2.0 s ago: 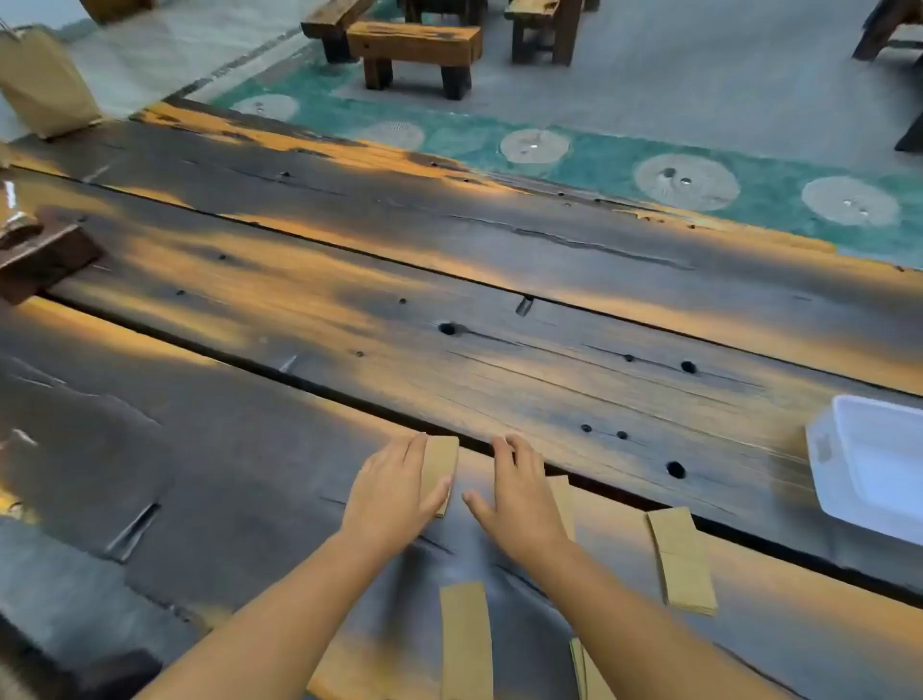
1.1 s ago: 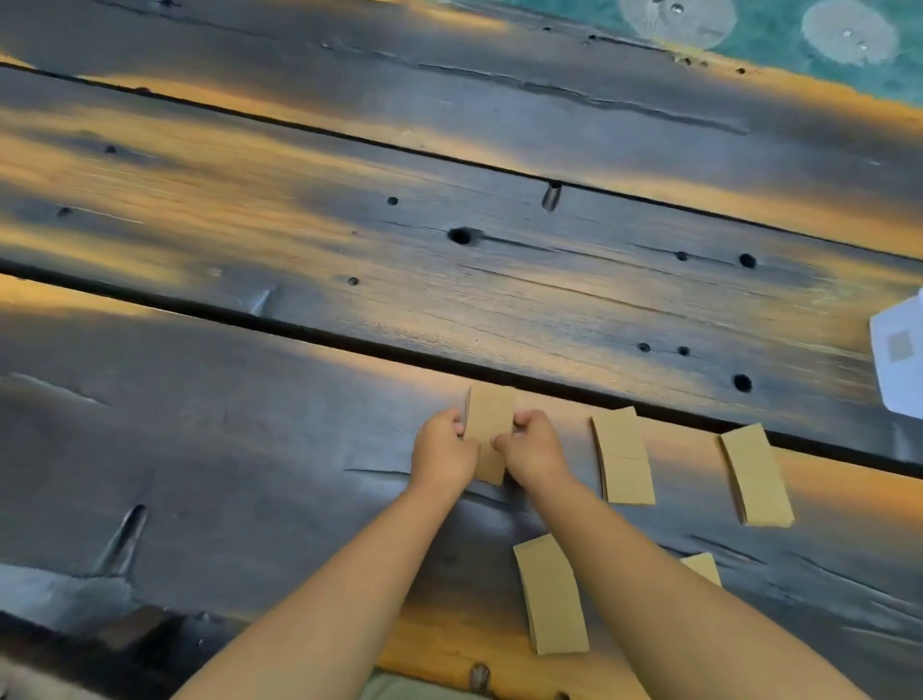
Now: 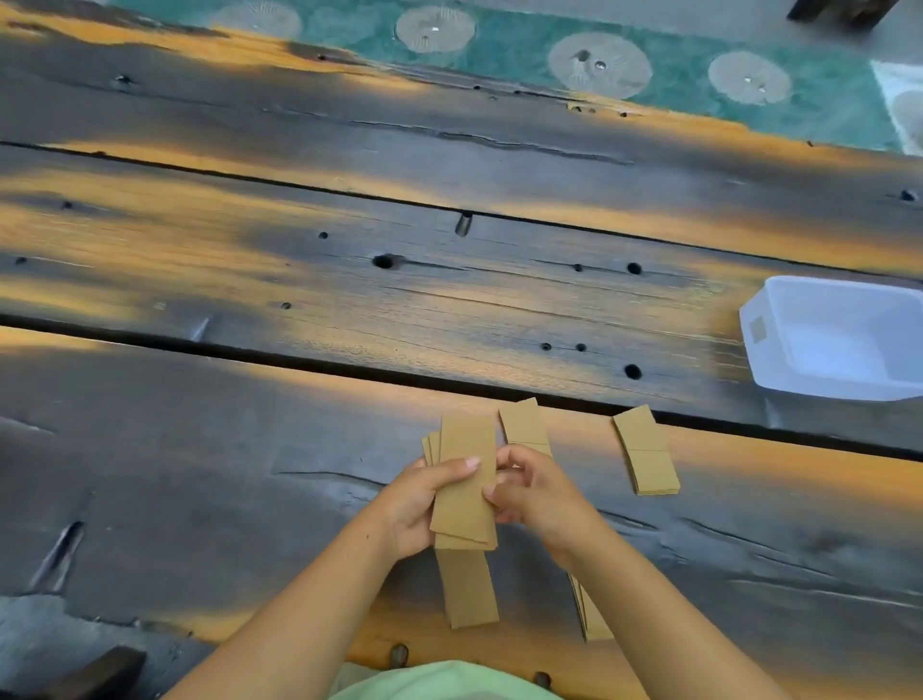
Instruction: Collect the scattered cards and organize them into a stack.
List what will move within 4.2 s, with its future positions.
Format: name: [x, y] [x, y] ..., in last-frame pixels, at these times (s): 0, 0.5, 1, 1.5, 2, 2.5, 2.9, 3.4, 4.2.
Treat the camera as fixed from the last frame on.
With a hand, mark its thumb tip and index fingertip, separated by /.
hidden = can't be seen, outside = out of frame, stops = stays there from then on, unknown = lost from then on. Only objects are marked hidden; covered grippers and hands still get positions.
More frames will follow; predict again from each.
stack of brown cards: [464, 482] [495, 486] [476, 458] [488, 462] [462, 473] [465, 499] [565, 516] [605, 464] [620, 476]
stack of brown cards: [526, 432] [526, 432] [526, 432] [532, 439] [518, 467] [468, 498] hidden hidden hidden
stack of brown cards: [646, 450] [646, 450] [646, 450] [646, 450] [646, 450] [646, 450] [646, 450] [646, 450] [682, 469]
left hand: [484, 465]/[494, 461] [526, 479]/[524, 460] [501, 443]/[501, 436] [507, 441]/[509, 435] [490, 453]/[489, 443] [493, 481]/[494, 474] [588, 513]/[584, 493] [629, 464]/[627, 447] [651, 464]/[644, 464]
right hand: [487, 489]/[476, 475] [519, 486]/[516, 460] [550, 447]/[554, 438] [544, 451]/[546, 446] [538, 473]/[533, 469] [491, 504]/[486, 501] [595, 510]/[601, 508] [677, 455]/[675, 442] [697, 481]/[691, 467]

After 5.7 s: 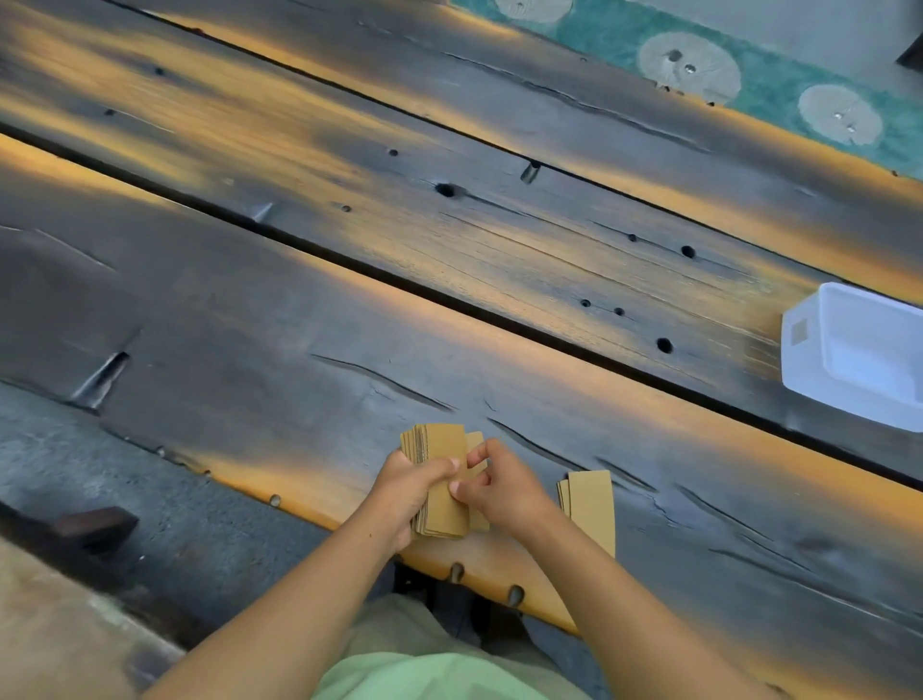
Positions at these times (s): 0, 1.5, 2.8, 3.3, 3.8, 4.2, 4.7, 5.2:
stack of brown cards: [438, 479] [442, 460] [543, 516] [549, 545] [558, 520] [568, 488] [625, 487] [625, 448]
stack of brown cards: [477, 479] [493, 464] hidden hidden hidden hidden hidden hidden
stack of brown cards: [590, 511] [590, 511] [590, 511] [588, 531] [630, 500] [620, 480] hidden hidden
left hand: [456, 465]/[453, 455] [475, 428]/[473, 430] [563, 511]/[547, 501] [564, 539]/[558, 524] [571, 514]/[574, 506] [604, 473]/[593, 460] [683, 481]/[655, 458] [639, 439]/[637, 428]
right hand: [452, 484]/[467, 468] [508, 459]/[504, 463] [615, 515]/[622, 507] [601, 530]/[607, 536] [646, 507]/[653, 515] [639, 488]/[633, 488] [643, 484]/[658, 486] [657, 481]/[612, 475]

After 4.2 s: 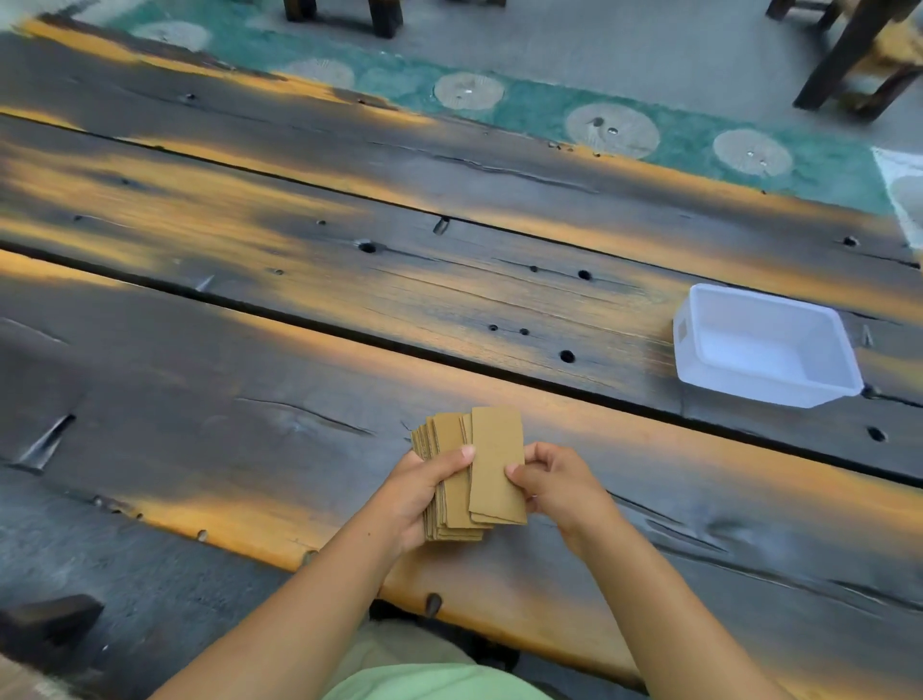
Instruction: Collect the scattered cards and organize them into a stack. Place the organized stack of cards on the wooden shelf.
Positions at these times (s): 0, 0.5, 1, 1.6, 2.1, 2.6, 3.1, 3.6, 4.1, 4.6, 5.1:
stack of brown cards: [448, 476] [478, 461] [474, 426] [523, 382] [543, 371] [556, 320] [589, 192] [757, 286] outside hidden hidden
left hand: [473, 457]/[475, 451] [507, 442]/[507, 435] [483, 416]/[483, 408] [513, 391]/[511, 360] [504, 320]/[508, 331] [541, 283]/[518, 267] [573, 179]/[551, 158] [733, 270]/[720, 240] outside unknown
right hand: [509, 468]/[505, 469] [497, 458]/[512, 459] [494, 448]/[473, 455] [543, 403]/[547, 389] [558, 371]/[565, 350] [572, 322]/[580, 302] [614, 197]/[620, 180] [793, 294]/[811, 278] outside unknown

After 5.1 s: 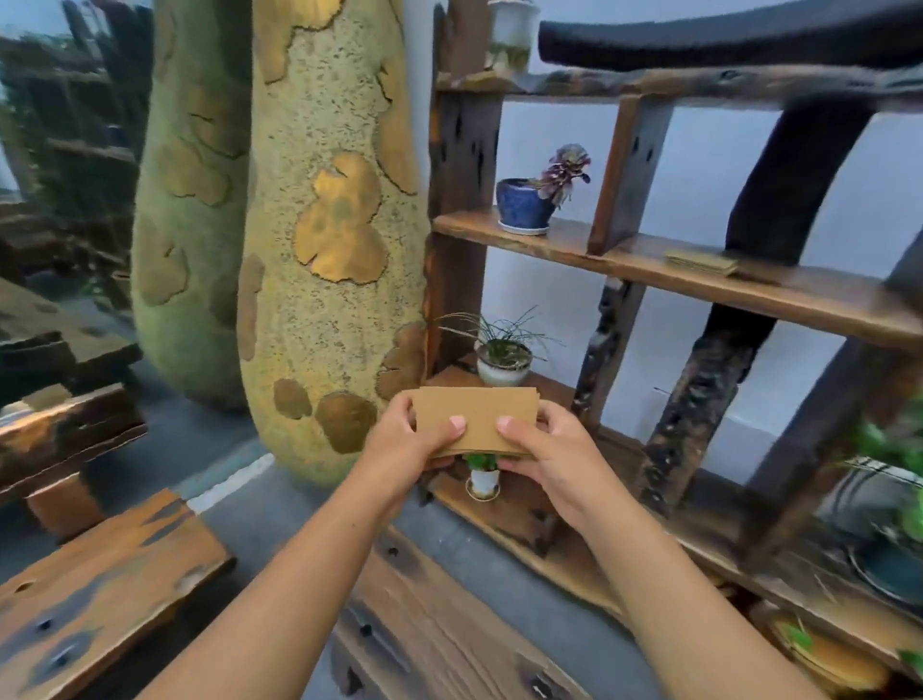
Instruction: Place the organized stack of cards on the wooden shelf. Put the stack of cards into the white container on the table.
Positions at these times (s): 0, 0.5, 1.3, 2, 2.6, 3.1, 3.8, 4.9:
stack of brown cards: [475, 420] [648, 366] [707, 248] [715, 241] [712, 253] [717, 234] [745, 336] hidden
left hand: [464, 424]/[444, 402] [634, 367]/[615, 347] [692, 238]/[676, 241] [708, 224]/[687, 233] [701, 243]/[686, 250] [704, 226]/[688, 226] [727, 318]/[732, 307] unknown
right hand: [500, 424]/[505, 410] [670, 368]/[676, 361] [720, 246]/[730, 258] [730, 234]/[743, 244] [725, 244]/[737, 259] [723, 228]/[741, 238] [757, 342]/[778, 342] unknown

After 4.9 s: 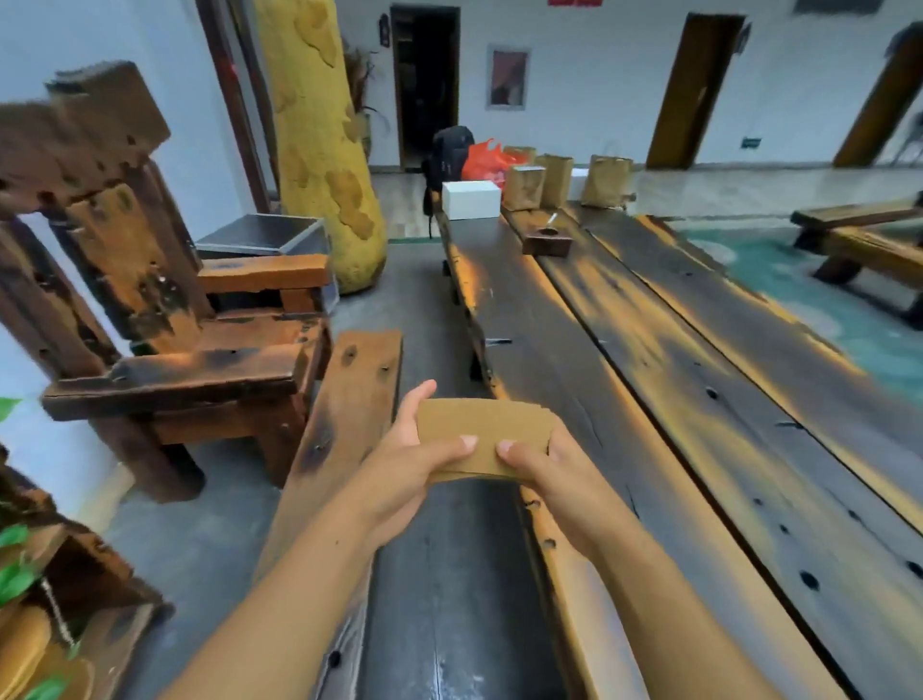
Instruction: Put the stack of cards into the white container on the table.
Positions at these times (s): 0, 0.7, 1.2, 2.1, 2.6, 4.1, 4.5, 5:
stack of brown cards: [485, 437] [635, 434] outside outside outside outside outside outside
left hand: [476, 446]/[446, 380] [623, 424]/[630, 378] outside outside outside outside outside outside
right hand: [500, 447]/[505, 414] [646, 445]/[670, 429] outside outside outside outside outside outside

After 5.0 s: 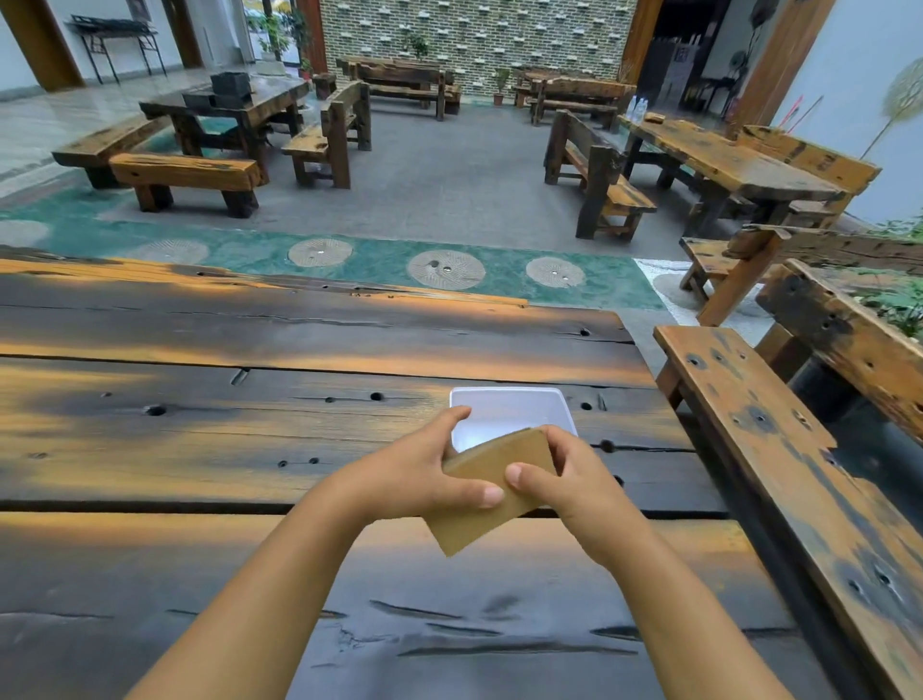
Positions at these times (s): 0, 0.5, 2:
stack of brown cards: [490, 488] [476, 461] [502, 413]
left hand: [498, 490]/[478, 404] [464, 450]/[450, 438] [488, 414]/[487, 417]
right hand: [509, 472]/[508, 455] [499, 448]/[496, 435] [511, 404]/[515, 419]

